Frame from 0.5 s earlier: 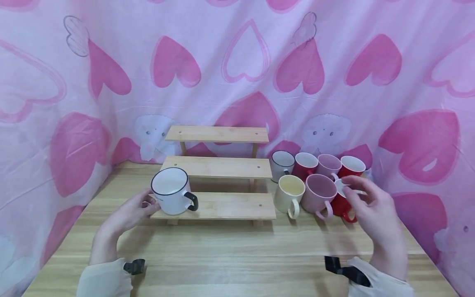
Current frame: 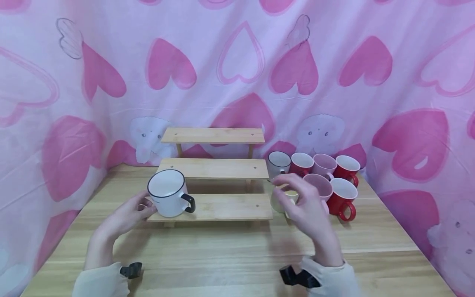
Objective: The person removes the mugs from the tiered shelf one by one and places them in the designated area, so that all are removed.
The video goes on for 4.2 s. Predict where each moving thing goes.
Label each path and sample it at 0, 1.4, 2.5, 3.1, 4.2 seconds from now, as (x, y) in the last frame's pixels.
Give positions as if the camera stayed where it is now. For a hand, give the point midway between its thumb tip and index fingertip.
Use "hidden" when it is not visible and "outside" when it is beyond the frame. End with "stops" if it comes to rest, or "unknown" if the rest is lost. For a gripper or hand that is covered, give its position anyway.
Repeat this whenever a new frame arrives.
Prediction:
white mug with black rim and handle: (168, 193) (167, 193) (171, 194) (205, 198) (344, 154)
right hand: (273, 188) (182, 201) (182, 208) (223, 214) (364, 174)

